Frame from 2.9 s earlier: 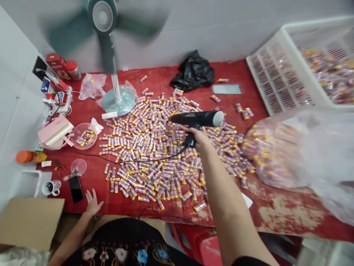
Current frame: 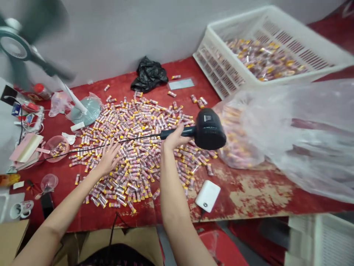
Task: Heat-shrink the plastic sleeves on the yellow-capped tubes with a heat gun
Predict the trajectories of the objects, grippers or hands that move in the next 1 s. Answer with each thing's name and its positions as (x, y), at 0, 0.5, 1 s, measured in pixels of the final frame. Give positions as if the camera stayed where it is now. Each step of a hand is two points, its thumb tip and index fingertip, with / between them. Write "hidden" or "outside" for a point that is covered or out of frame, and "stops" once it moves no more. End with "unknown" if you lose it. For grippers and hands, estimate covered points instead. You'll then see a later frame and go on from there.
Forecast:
black heat gun: (206, 131) (198, 120) (189, 126)
left hand: (121, 157)/(121, 145) (91, 174)/(92, 164) (87, 185)/(89, 176)
right hand: (187, 124)/(187, 128) (178, 115)/(184, 119) (169, 122)/(176, 128)

